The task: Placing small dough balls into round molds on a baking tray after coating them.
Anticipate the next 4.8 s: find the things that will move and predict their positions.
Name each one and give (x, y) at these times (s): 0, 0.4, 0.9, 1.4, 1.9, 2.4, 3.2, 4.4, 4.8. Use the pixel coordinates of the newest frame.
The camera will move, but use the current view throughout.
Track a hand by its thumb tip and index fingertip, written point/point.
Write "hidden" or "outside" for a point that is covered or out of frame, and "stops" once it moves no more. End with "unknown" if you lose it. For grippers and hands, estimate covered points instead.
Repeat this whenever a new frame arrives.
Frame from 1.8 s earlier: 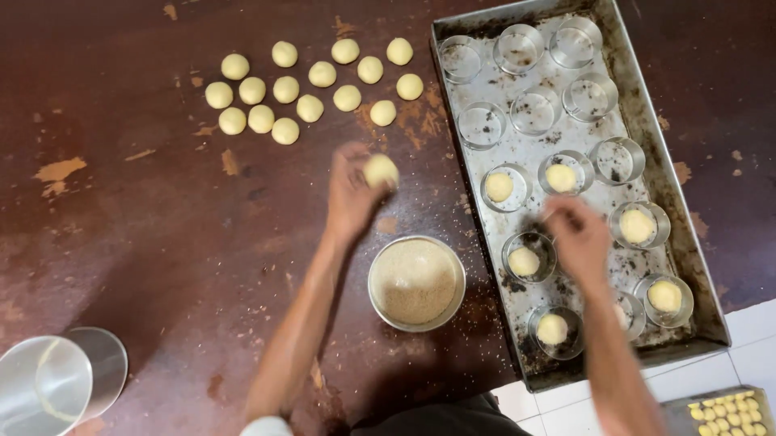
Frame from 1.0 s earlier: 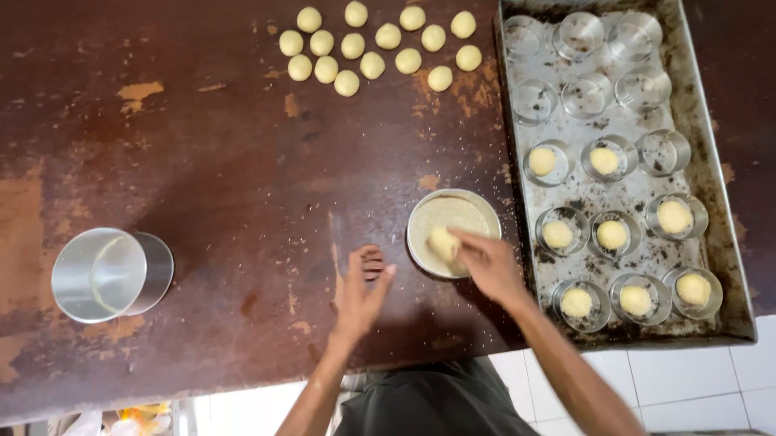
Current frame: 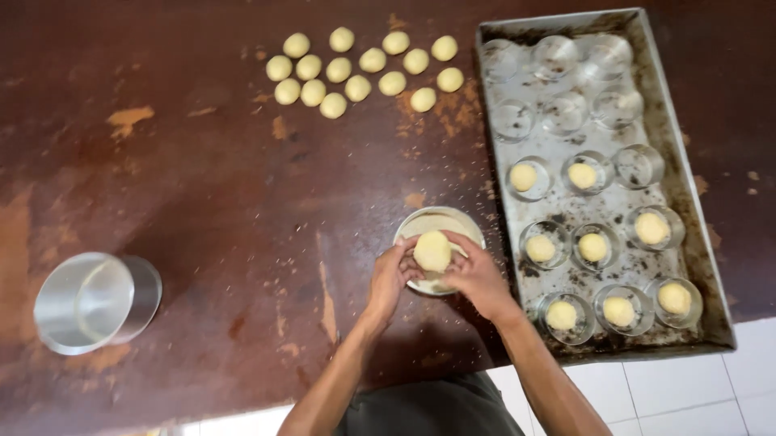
pale yellow dough ball: (432, 251) (496, 213) (621, 149) stops
pale yellow dough ball: (332, 105) (332, 105) (332, 105) (327, 101) (378, 203) (402, 321) (424, 234) (499, 102) (499, 102)
pale yellow dough ball: (423, 99) (423, 99) (423, 99) (423, 99) (423, 99) (423, 99) (423, 99) (410, 88) (415, 119)
left hand: (395, 239)/(420, 236) (438, 234)/(433, 211) (356, 211)/(341, 192) (323, 97)/(307, 104) (366, 195)/(364, 186) (393, 301)/(388, 291) (354, 289)/(349, 277) (353, 252)/(348, 241) (351, 253)/(346, 243)
right hand: (441, 285)/(442, 233) (496, 230)/(500, 200) (622, 166)/(634, 149) (612, 176)/(627, 157) (474, 279)/(476, 256) (411, 320)/(399, 300) (437, 235)/(431, 217) (426, 80)/(426, 75) (419, 133)/(414, 117)

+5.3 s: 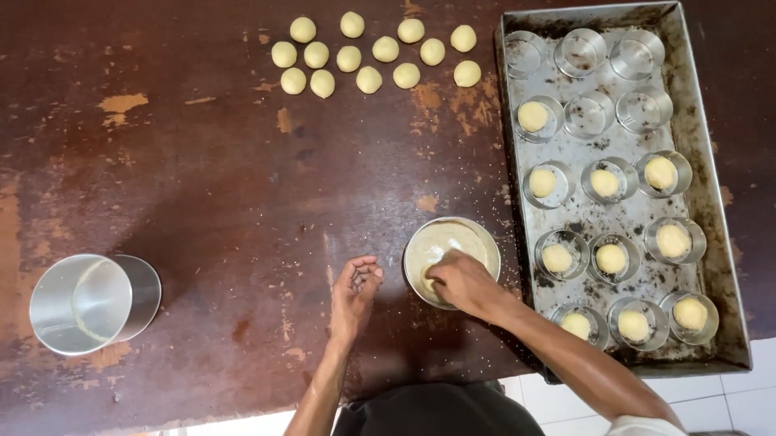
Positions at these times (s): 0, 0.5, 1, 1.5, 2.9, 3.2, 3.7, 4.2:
pale yellow dough ball: (433, 280) (438, 267) (478, 237) (582, 105) (585, 119) stops
pale yellow dough ball: (321, 82) (321, 82) (321, 82) (321, 82) (425, 282) (422, 273) (468, 245) (632, 109)
left hand: (380, 274)/(376, 258) (394, 262)/(399, 245) (437, 238)/(454, 229) (365, 200)/(358, 184) (375, 285)/(364, 263) (379, 273)/(379, 258) (437, 228)/(457, 229) (412, 248)/(406, 225)
right hand: (435, 287)/(430, 283) (456, 262)/(439, 250) (472, 250)/(470, 217) (585, 117)/(592, 96) (433, 306)/(431, 304) (426, 295)/(430, 286) (470, 274)/(473, 224) (622, 132)/(636, 109)

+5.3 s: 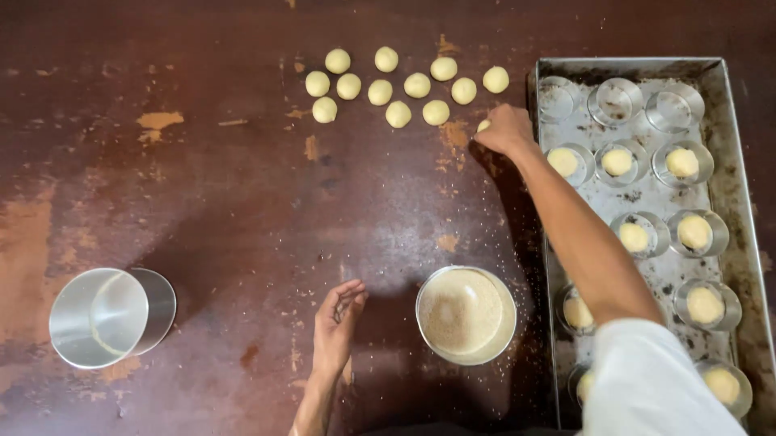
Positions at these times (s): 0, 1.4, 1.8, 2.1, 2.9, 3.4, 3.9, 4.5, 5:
pale yellow dough ball: (485, 127) (475, 315) (421, 327) (436, 315) (454, 325) (435, 324) (591, 166) (552, 91) (559, 88)
left hand: (361, 300)/(360, 284) (441, 294)/(458, 292) (368, 303)/(374, 287) (396, 315)/(402, 298) (429, 318)/(447, 309) (393, 308)/(398, 290) (381, 300)/(384, 284) (389, 289)/(388, 275) (389, 296)/(390, 282)
right hand: (483, 139)/(491, 129) (467, 332)/(461, 287) (428, 346)/(422, 342) (452, 324)/(443, 310) (454, 340)/(450, 310) (446, 340)/(439, 324) (606, 156)/(595, 140) (561, 91)/(562, 81) (439, 109)/(434, 87)

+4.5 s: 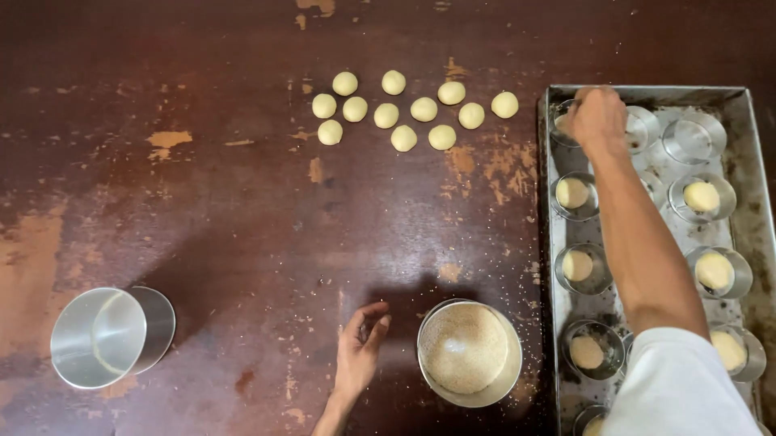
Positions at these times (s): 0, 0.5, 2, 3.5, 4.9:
pale yellow dough ball: (441, 137) (436, 140) (560, 256) (636, 128) (636, 128)
pale yellow dough ball: (504, 104) (504, 104) (504, 104) (491, 146) (477, 368)
left hand: (387, 322)/(388, 306) (386, 329)/(389, 314) (377, 330)/(381, 316) (361, 321)/(364, 307) (445, 340)/(466, 338)
right hand: (575, 120)/(576, 109) (447, 136)/(443, 114) (583, 257)/(558, 232) (501, 142)/(491, 132) (475, 388)/(473, 328)

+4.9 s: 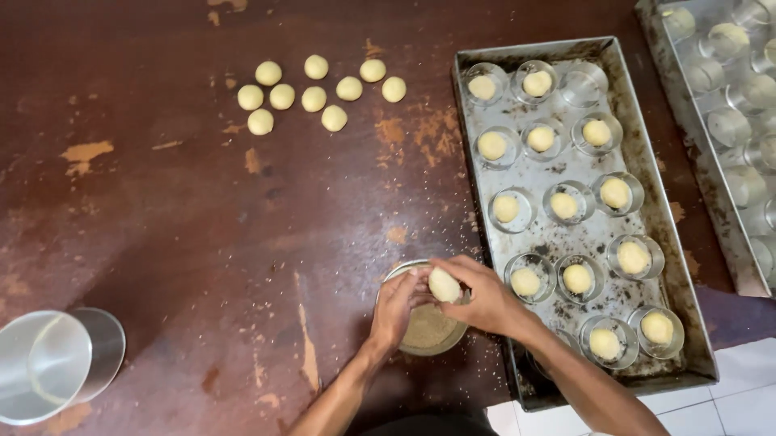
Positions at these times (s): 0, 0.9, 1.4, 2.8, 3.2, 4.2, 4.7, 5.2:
pale yellow dough ball: (444, 285) (553, 141) (600, 79) hidden hidden hidden hidden hidden
lighter metal baking tray with round molds: (725, 133) (725, 133) (725, 133) (623, 90) (648, 145) (591, 216) (574, 214) (574, 214)
left hand: (412, 269)/(432, 269) (357, 256)/(355, 241) (357, 277)/(351, 261) (353, 307)/(347, 287) (345, 322)/(342, 306) (360, 333)/(356, 313) (333, 326)/(329, 308) (315, 314)/(311, 302)
right hand: (445, 305)/(436, 255) (594, 50)/(603, 64) (604, 120)/(602, 112) (583, 160)/(619, 175) (654, 226)/(684, 218) (695, 278)/(694, 230) (501, 160)/(490, 129) (402, 90)/(397, 79)

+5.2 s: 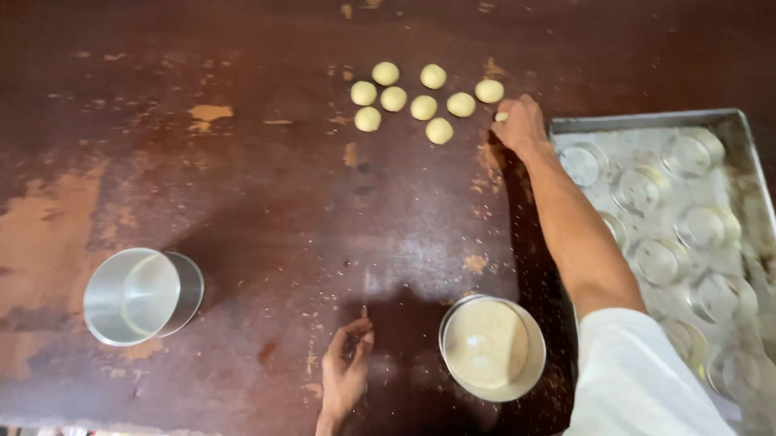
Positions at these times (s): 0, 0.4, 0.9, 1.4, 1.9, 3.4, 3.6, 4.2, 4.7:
pale yellow dough ball: (502, 117) (496, 348) (475, 349) (512, 364) (640, 278) (676, 279) stops
pale yellow dough ball: (367, 119) (367, 119) (367, 119) (367, 119) (367, 119) (493, 365) (461, 359) (505, 371) (682, 353)
left hand: (370, 339)/(367, 324) (385, 347)/(383, 330) (413, 359)/(414, 340) (471, 330)/(493, 331) (500, 330)/(500, 302) (474, 351)/(483, 332) (416, 346)/(409, 310) (469, 333)/(496, 341) (464, 363)/(466, 331)
right hand: (501, 125)/(498, 111) (489, 360)/(483, 344) (477, 363)/(472, 346) (523, 367)/(515, 334) (621, 294)/(643, 263) (484, 365)/(490, 354) (459, 360)/(456, 349) (524, 381)/(518, 352) (657, 348)/(666, 322)

